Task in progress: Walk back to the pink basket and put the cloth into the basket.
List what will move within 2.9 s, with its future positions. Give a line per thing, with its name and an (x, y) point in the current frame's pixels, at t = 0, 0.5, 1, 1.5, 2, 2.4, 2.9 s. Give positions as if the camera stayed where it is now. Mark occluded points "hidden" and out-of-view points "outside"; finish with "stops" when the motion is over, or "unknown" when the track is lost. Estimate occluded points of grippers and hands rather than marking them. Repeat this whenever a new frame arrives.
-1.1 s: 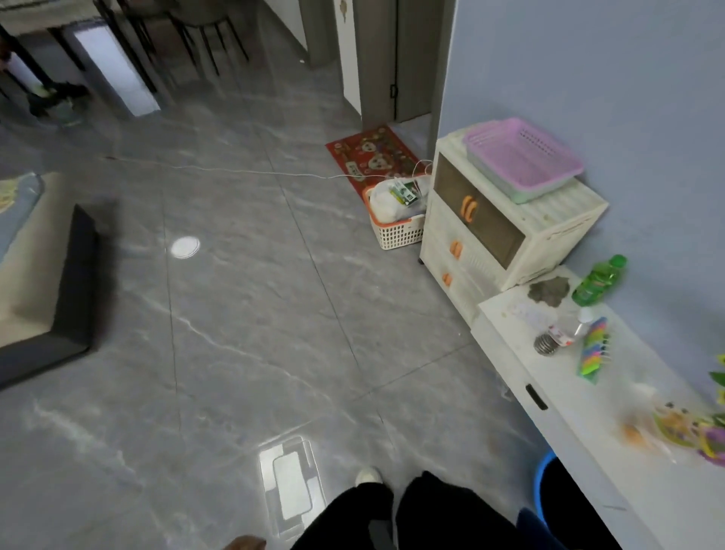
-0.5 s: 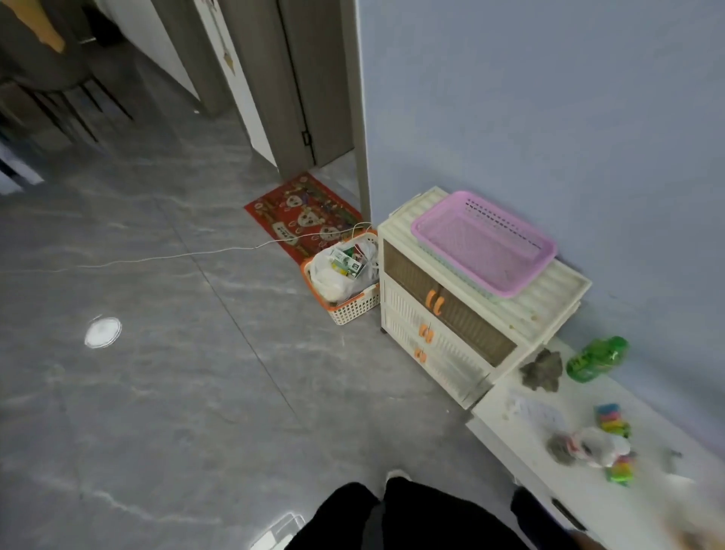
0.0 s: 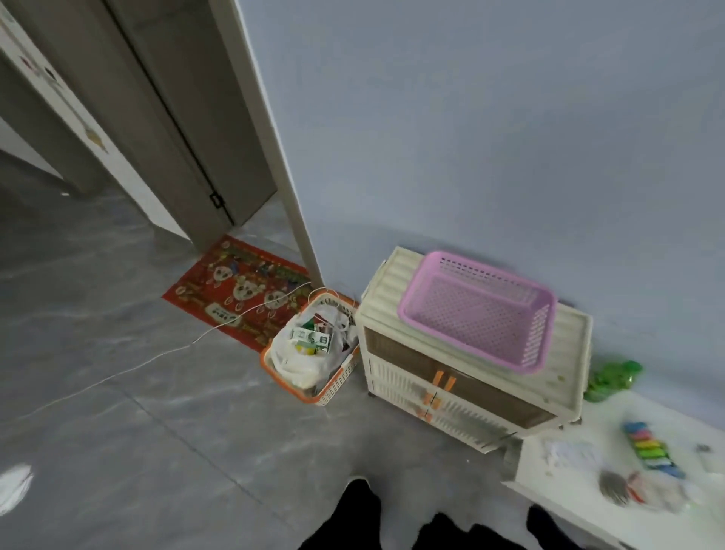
dark blue cloth: hidden hidden (553, 300) (496, 288) (477, 306) (470, 308) (470, 303)

